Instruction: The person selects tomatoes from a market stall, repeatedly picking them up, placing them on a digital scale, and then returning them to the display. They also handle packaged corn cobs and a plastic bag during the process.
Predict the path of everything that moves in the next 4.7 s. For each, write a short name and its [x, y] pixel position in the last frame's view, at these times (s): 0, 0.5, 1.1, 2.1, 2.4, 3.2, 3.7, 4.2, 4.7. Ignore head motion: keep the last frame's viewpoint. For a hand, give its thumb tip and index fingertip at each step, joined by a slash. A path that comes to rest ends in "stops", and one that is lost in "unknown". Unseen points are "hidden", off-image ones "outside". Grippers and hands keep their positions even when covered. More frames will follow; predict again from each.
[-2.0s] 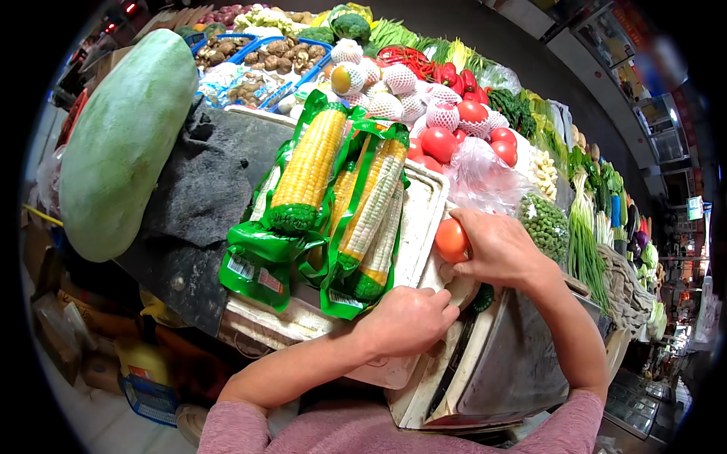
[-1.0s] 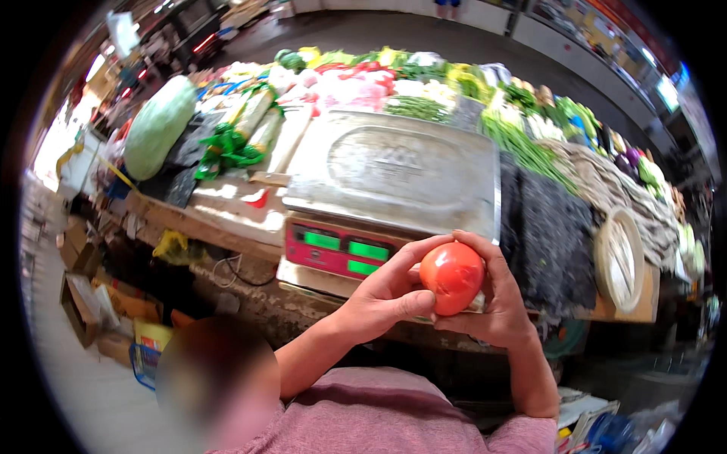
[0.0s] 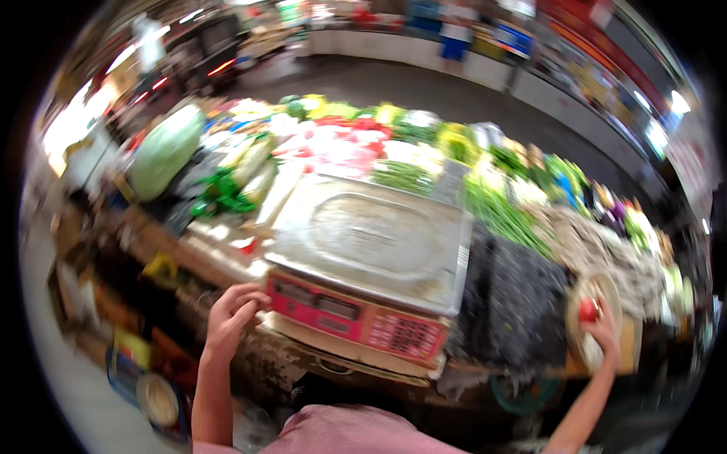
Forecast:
red tomato: hidden hidden [347, 185] [335, 169] [358, 153] [541, 260] [581, 283] [585, 286] [591, 288]
clear plastic bag with red dots: [346, 165] [346, 165] [367, 188] [339, 169] stops
left hand: [253, 302]/[258, 287] [236, 229]/[235, 225] [222, 230]/[220, 222] [219, 235]/[217, 227] [220, 229]/[219, 222] [215, 230]/[215, 228] [200, 221]/[201, 216] [219, 241]/[220, 235] [233, 239]/[224, 241]
right hand: [582, 326]/[595, 297] [442, 176]/[442, 158] [376, 200]/[378, 206] [332, 174]/[324, 154] [340, 150]/[357, 142] [560, 256]/[550, 246] [579, 282]/[592, 279] [602, 252]/[612, 250] [318, 168]/[324, 160]

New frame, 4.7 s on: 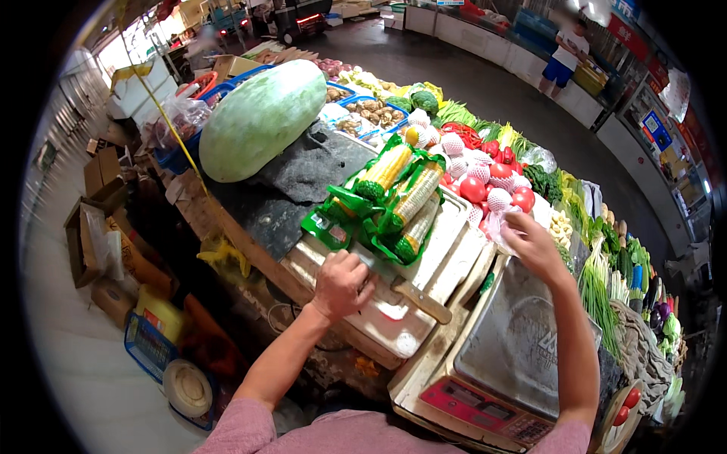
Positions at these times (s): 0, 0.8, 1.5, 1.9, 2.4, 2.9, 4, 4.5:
red tomato: hidden hidden [574, 230] [577, 366] [571, 401] [558, 399] [556, 336] [547, 339]
left hand: [373, 278]/[359, 278] [353, 303]/[349, 294] [358, 282]/[345, 287] [356, 260]/[347, 268] [352, 251]/[344, 256] [362, 263]/[352, 270] [354, 277]/[345, 282] [336, 270]/[329, 275]
right hand: [505, 233]/[505, 218] [451, 199]/[438, 178] [604, 224]/[566, 212] [608, 365]/[582, 341] [591, 406]/[571, 393] [582, 404]/[550, 385] [585, 334]/[558, 318] [530, 357]/[565, 317]

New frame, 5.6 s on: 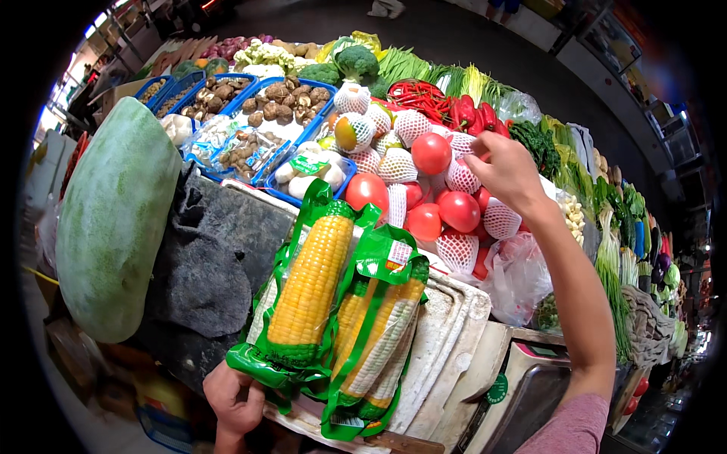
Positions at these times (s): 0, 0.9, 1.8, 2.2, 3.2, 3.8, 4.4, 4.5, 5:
red tomato: [458, 211] [519, 222] [512, 221] [613, 199] [565, 208] [546, 221] stops
red tomato: [532, 215] [532, 215] [532, 215] [532, 215] [532, 215] [532, 215] [530, 214] [532, 215] [596, 277]
right hand: [467, 164]/[473, 146] [541, 193]/[506, 208] [506, 240]/[529, 195] [637, 186]/[600, 178] [563, 184]/[563, 199] [546, 200]/[556, 214] [526, 227]/[533, 197] [528, 228]/[535, 199] [576, 293]/[588, 235]

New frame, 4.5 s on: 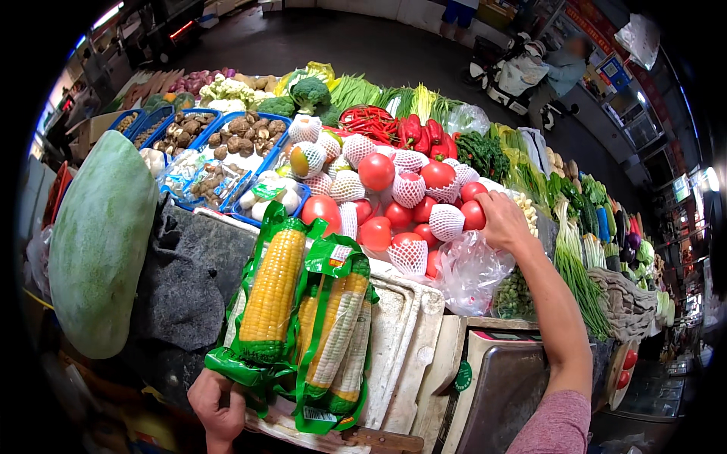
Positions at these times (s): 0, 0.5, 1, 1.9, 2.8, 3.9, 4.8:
red tomato: [475, 215] [525, 245] [591, 371] [616, 389] stops
tomato wrapped in white foam net: [446, 221] [446, 221] [446, 221] [446, 221] [446, 221] [446, 221] [497, 200]
clear plastic bag with red dots: [473, 272] [473, 272] [473, 272] [473, 272] [473, 272] [264, 407] [229, 412]
left hand: [235, 383]/[235, 385] [237, 380]/[233, 388] [226, 353]/[223, 360] [192, 316]/[181, 298] [214, 359]/[211, 369] [228, 406]/[214, 403] [228, 401]/[218, 394]
right hand: [475, 228]/[479, 199] [519, 273]/[525, 220] [577, 382]/[596, 340] [621, 383]/[621, 385] [575, 277]/[575, 257] [462, 254]/[457, 235] [490, 197]/[493, 186]

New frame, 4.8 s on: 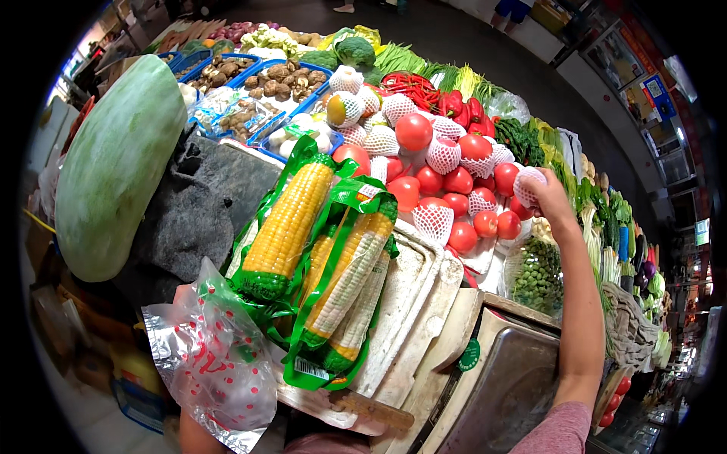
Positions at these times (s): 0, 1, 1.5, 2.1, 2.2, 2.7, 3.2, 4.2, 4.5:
red tomato: [403, 193] [429, 183] [576, 289] [616, 396] [622, 403] [605, 410] hidden hidden hidden
red tomato: [461, 236] [461, 236] [461, 236] [461, 236] [461, 236] [461, 236] [461, 236] [461, 236] [547, 268]
tomato wrapped in white foam net: [529, 186] [498, 182] stops
clear plastic bag with red dots: [216, 355] [220, 354] [214, 325] [185, 286] [182, 283] [177, 283] [191, 296] [227, 350] [226, 327]
left hand: [217, 341]/[208, 333] [221, 339]/[213, 331] [218, 318]/[211, 311] [215, 279]/[209, 272] [214, 272]/[208, 265] [211, 259]/[205, 254] [215, 275]/[210, 268] [219, 296]/[216, 287] [212, 280]/[212, 279]
right hand: [523, 181]/[527, 172] [424, 168]/[429, 177] [604, 263]/[562, 256] [632, 391]/[622, 379] [633, 402]/[625, 390] [607, 409]/[605, 415] [632, 403]/[631, 403] [465, 248]/[463, 217] [562, 283]/[543, 231]

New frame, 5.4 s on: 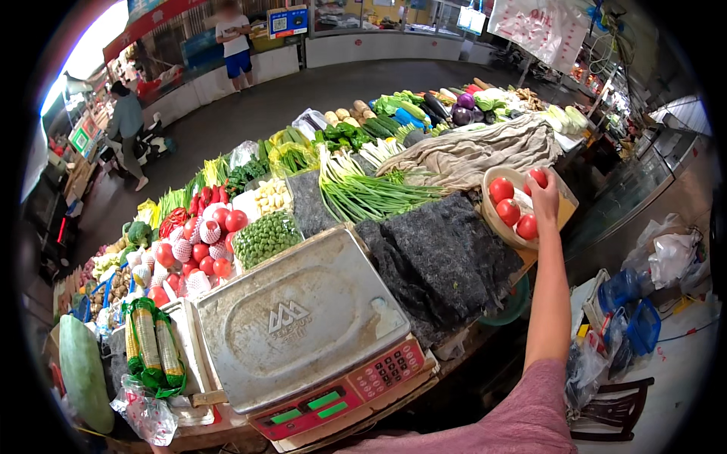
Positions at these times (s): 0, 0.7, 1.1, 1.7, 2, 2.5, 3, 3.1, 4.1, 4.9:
large red tomato: [198, 283] [198, 283] [198, 283] [203, 283] [186, 257] [163, 275] [173, 282] [177, 281] [173, 402] [185, 402]
white foam net sleeve: [198, 285] [198, 285] [198, 285] [206, 287] [187, 256] [164, 269] [173, 279] [177, 278] [175, 377] [189, 380]
clear plastic bag with red dots: [144, 411] [154, 427] [175, 434] [202, 453] [200, 447] [176, 428] [166, 418] [168, 418] [138, 417] [138, 417]
left hand: [141, 385]/[141, 387] [140, 403]/[141, 406] [144, 404]/[146, 408] [160, 418]/[161, 422] [156, 416]/[158, 421] [137, 403]/[141, 400] [130, 397]/[131, 391] [123, 406]/[119, 399] [164, 419]/[180, 371] [177, 419]/[190, 381]
right hand: [529, 175]/[541, 167] [512, 159]/[516, 154] [217, 247]/[220, 238] [209, 279]/[197, 283] [200, 261]/[176, 241] [164, 253]/[160, 268] [175, 255]/[163, 277] [180, 255]/[170, 276] [178, 373]/[179, 365] [191, 368]/[190, 364]

